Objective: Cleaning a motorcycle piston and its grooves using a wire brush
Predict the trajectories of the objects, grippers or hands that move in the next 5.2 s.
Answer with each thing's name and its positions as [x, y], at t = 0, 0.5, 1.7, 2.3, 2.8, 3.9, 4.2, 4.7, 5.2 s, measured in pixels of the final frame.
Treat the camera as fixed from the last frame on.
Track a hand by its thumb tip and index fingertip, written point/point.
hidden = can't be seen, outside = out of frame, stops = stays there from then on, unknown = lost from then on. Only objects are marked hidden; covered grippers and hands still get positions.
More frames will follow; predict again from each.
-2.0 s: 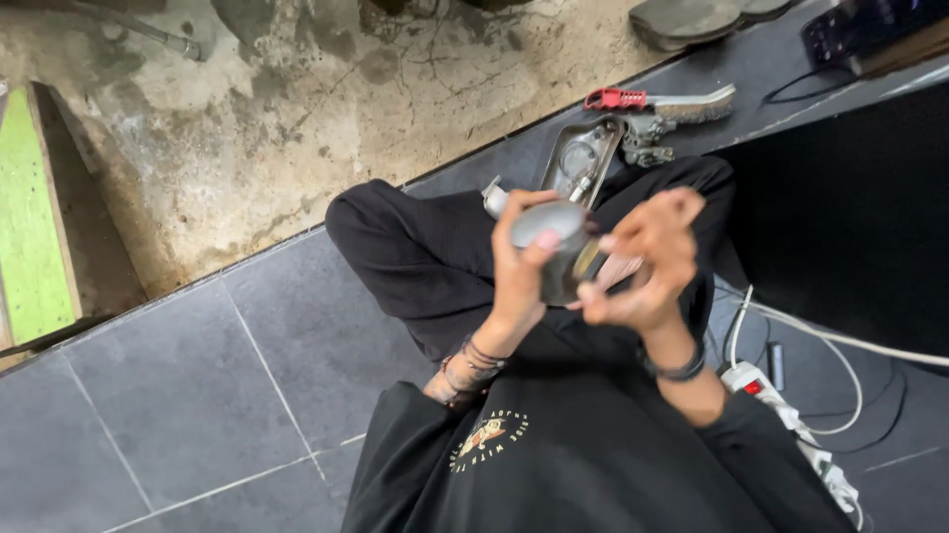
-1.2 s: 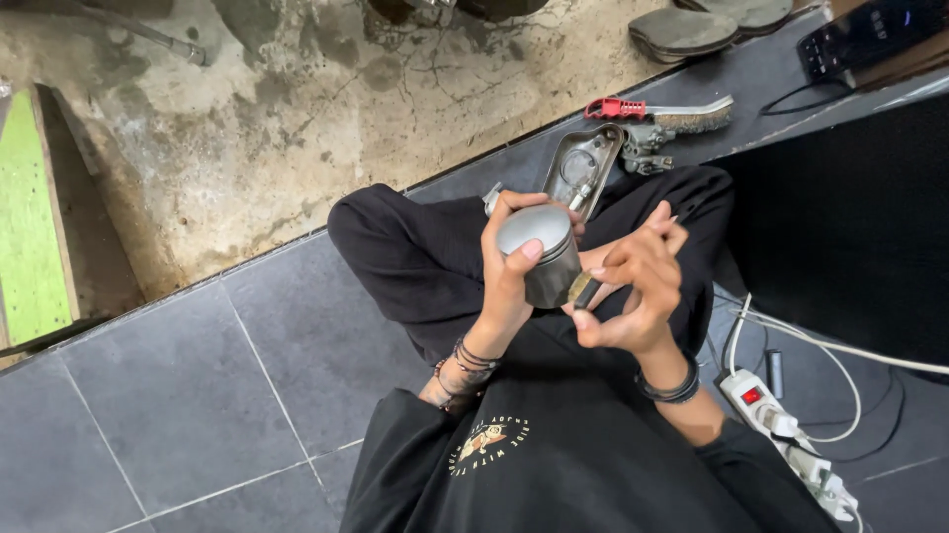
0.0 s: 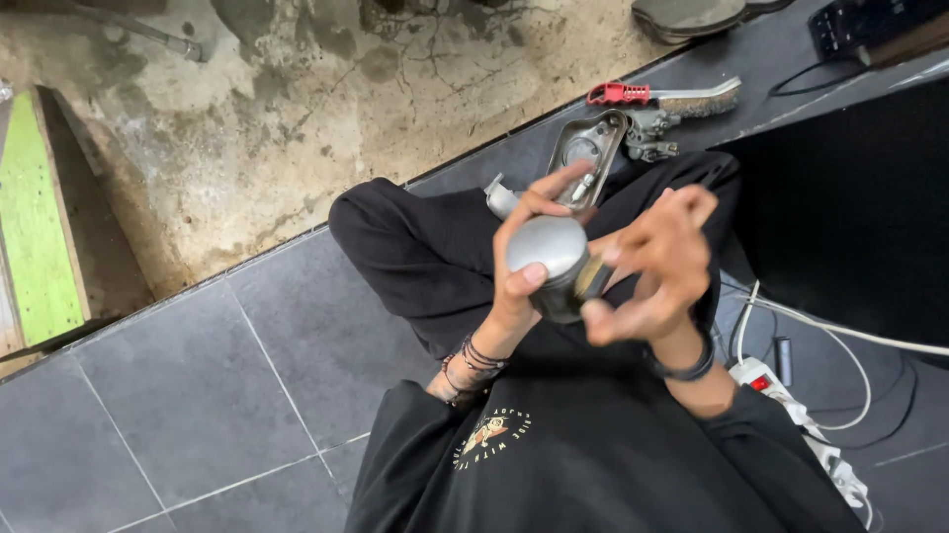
silver metal piston: [552, 266] [555, 276] [541, 225] [576, 204] [579, 221] [581, 217] [592, 218] [584, 213] [591, 228]
small black-handled brass wire brush: [601, 275] [609, 274] [634, 210] [596, 253] [618, 255] [683, 184] [663, 230] [601, 272] [649, 226]
left hand: [539, 272]/[567, 219] [541, 285]/[572, 231] [504, 188]/[561, 183] [546, 221]/[558, 190] [533, 215]/[589, 221] [546, 233]/[569, 177] [551, 252]/[558, 180] [571, 272]/[552, 185] [574, 276]/[551, 187]
right hand: [573, 312]/[604, 262] [601, 325]/[619, 261] [645, 214]/[643, 208] [618, 244]/[623, 257] [633, 243]/[628, 265] [686, 200]/[681, 218] [662, 248]/[680, 225] [618, 264]/[630, 275] [646, 228]/[657, 239]

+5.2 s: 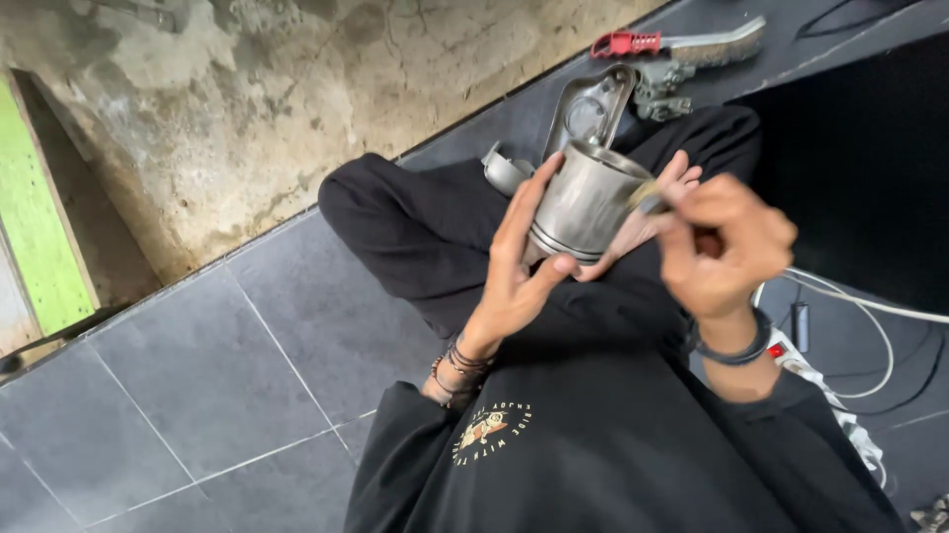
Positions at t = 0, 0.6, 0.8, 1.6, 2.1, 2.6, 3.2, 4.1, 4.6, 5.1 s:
silver metal piston: [589, 204] [594, 191] [578, 195] [581, 192] [580, 191] [577, 197] [559, 212] [591, 260] [602, 277] [601, 250]
small black-handled brass wire brush: [654, 198] [659, 188] [605, 244] [633, 195] [625, 201] [619, 208] [665, 198] [671, 259] [676, 282] [631, 301]
left hand: [571, 259]/[544, 159] [590, 263]/[556, 165] [585, 257]/[543, 163] [599, 240]/[574, 178] [599, 239]/[575, 180] [602, 251]/[564, 180] [528, 234]/[537, 162] [625, 316]/[606, 226] [625, 337]/[641, 227] [632, 293]/[609, 215]
right hand: [651, 202]/[663, 213] [659, 195]/[653, 220] [622, 230]/[626, 242] [633, 205]/[637, 214] [627, 209]/[630, 217] [627, 217]/[631, 222] [679, 205]/[690, 163] [623, 302]/[680, 254] [652, 335]/[684, 270] [594, 345]/[643, 288]

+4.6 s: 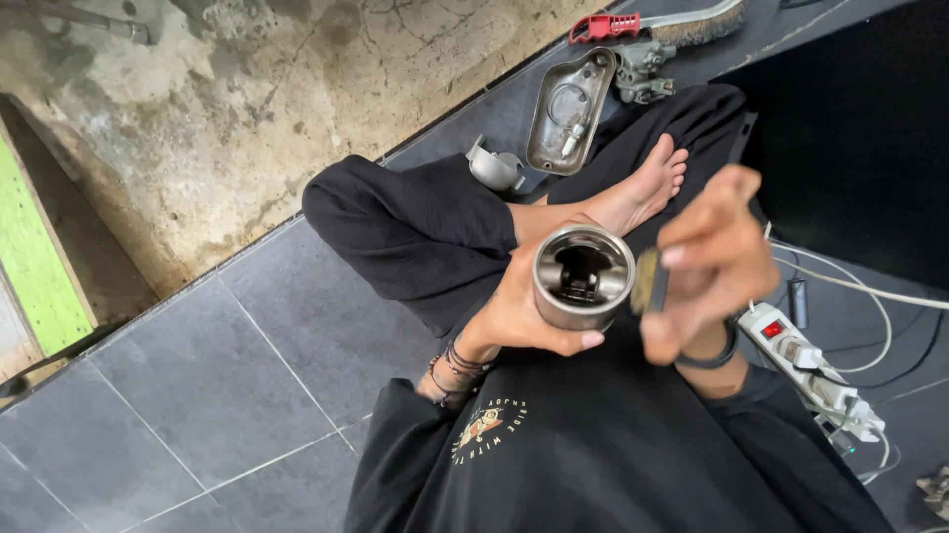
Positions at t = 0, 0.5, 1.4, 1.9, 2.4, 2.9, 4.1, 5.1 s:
silver metal piston: [583, 275] [583, 247] [509, 113] [508, 117] [505, 124] [502, 128] stops
small black-handled brass wire brush: [657, 277] [615, 297] [606, 187] [535, 134] [521, 130] [515, 103] [529, 111] [520, 111]
left hand: [608, 335]/[619, 222] [615, 289]/[589, 211] [518, 134]/[502, 96] [513, 140]/[495, 90] [511, 152]/[495, 105] stops
right hand: [635, 331]/[666, 263] [581, 344]/[625, 284] [598, 156]/[598, 129] [527, 125]/[519, 107] [524, 129]/[512, 118] [524, 106]/[515, 94] [539, 121]/[526, 107] [531, 121]/[521, 111]

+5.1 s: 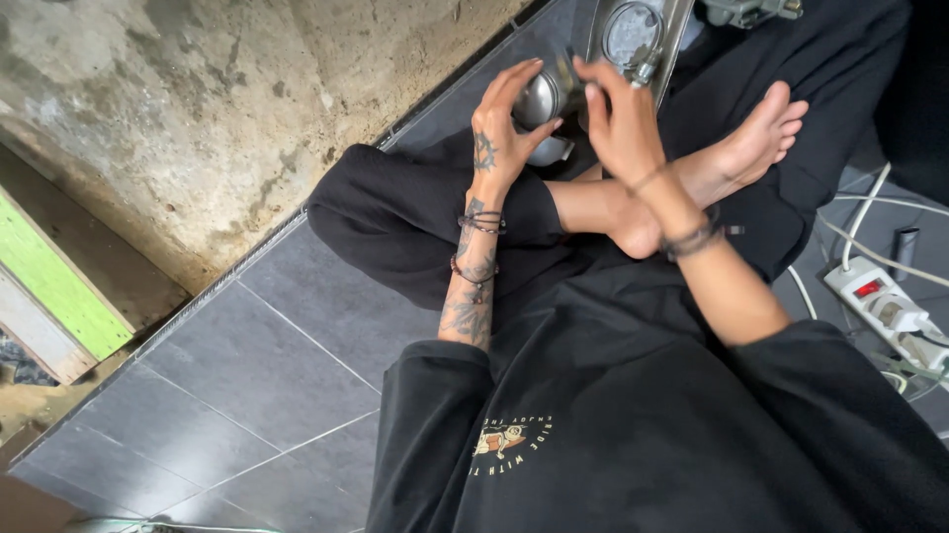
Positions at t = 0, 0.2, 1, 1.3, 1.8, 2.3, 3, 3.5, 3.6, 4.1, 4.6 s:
silver metal piston: [544, 96] [546, 98] [548, 191] [523, 224] [603, 351] [519, 310] [614, 350] [617, 374] [627, 379] [635, 392] [635, 386]
small black-handled brass wire brush: [572, 74] [572, 104] [726, 123] [645, 245] [682, 235] [571, 234] [721, 350] [708, 355] [696, 386] [701, 389] [715, 362]
left hand: [562, 115]/[541, 64] [562, 115]/[541, 66] [492, 204]/[495, 62] [451, 185]/[540, 127] [572, 350]/[653, 199] [454, 300]/[540, 170] [598, 348]/[637, 238] [615, 380]/[640, 257] [623, 390]/[648, 261] [644, 414]/[661, 274] [638, 416]/[631, 289]
right hand: [588, 89]/[572, 71] [589, 112]/[572, 93] [725, 172]/[734, 106] [668, 263]/[658, 225] [706, 256]/[681, 213] [708, 279]/[642, 241] [763, 398]/[731, 315] [695, 406]/[749, 335] [682, 426]/[735, 351] [678, 439]/[737, 358] [686, 423]/[755, 340]

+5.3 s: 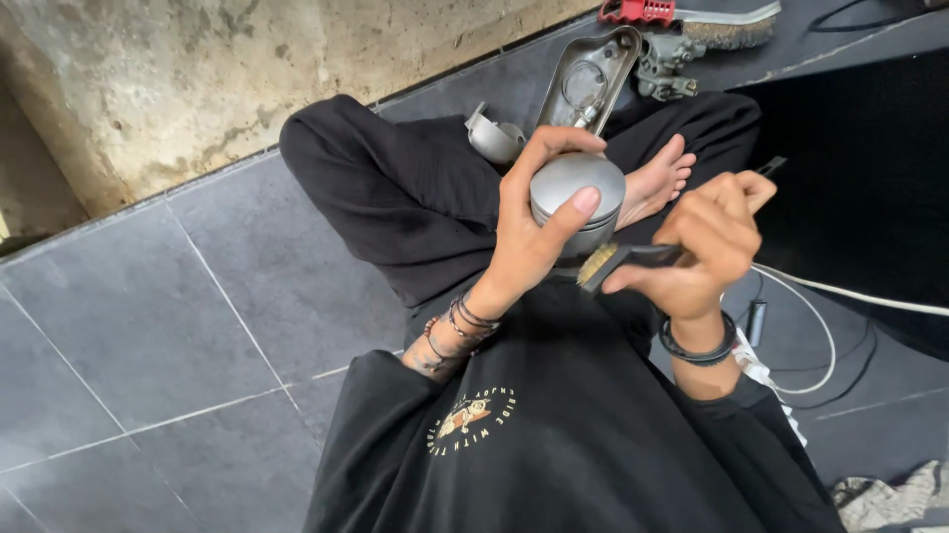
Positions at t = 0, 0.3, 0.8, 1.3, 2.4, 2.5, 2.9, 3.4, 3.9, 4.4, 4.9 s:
silver metal piston: [577, 203] [580, 203] [569, 207] [570, 203] [559, 210] [558, 211] [560, 213] [549, 229] [552, 214] [545, 202] [559, 213]
small black-handled brass wire brush: [635, 258] [635, 257] [633, 240] [612, 265] [616, 264] [647, 230] [618, 269] [635, 249] [630, 238] [663, 239] [645, 237]
left hand: [589, 191]/[597, 153] [600, 196]/[600, 153] [588, 204]/[584, 158] [594, 207]/[587, 159] [578, 207]/[571, 158] [575, 204]/[572, 156] [577, 211]/[571, 161] [591, 267]/[556, 183] [589, 243]/[559, 166] [575, 242]/[549, 153] [594, 252]/[554, 164]
right hand: [609, 282]/[667, 237] [607, 283]/[667, 249] [601, 279]/[667, 242] [587, 290]/[646, 243] [584, 306]/[650, 259] [601, 282]/[659, 235] [593, 297]/[653, 251] [620, 261]/[660, 254] [617, 248]/[652, 252] [650, 247]/[674, 242] [620, 255]/[655, 247]

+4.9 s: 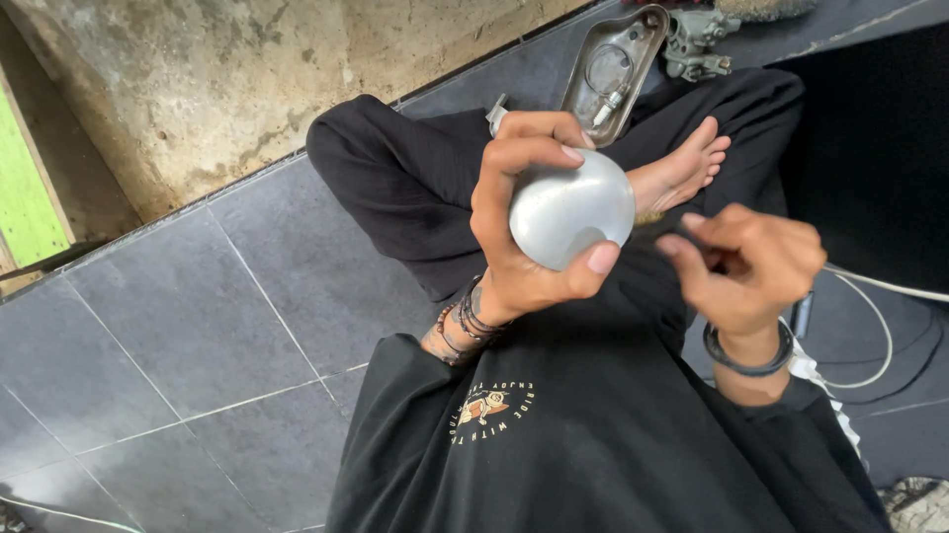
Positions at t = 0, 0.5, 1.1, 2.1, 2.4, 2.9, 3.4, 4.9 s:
silver metal piston: [572, 209] [563, 214] [563, 226] [608, 207] [592, 184] [612, 131] [622, 130] [545, 106]
small black-handled brass wire brush: [670, 228] [653, 231] [650, 249] [624, 268] [623, 244] [630, 196] [631, 198] [626, 182]
left hand: [608, 247]/[566, 159] [595, 251]/[542, 174] [599, 259]/[534, 183] [578, 189]/[576, 121] [570, 154]/[561, 101] [590, 84]/[576, 55] [608, 78]/[595, 53] [492, 58]/[535, 32]
right hand: [644, 247]/[682, 238] [650, 242]/[671, 235] [643, 249]/[670, 244] [693, 227]/[718, 159] [621, 241]/[630, 220] [638, 191]/[632, 205] [646, 187]/[638, 202] [620, 179]/[629, 175]

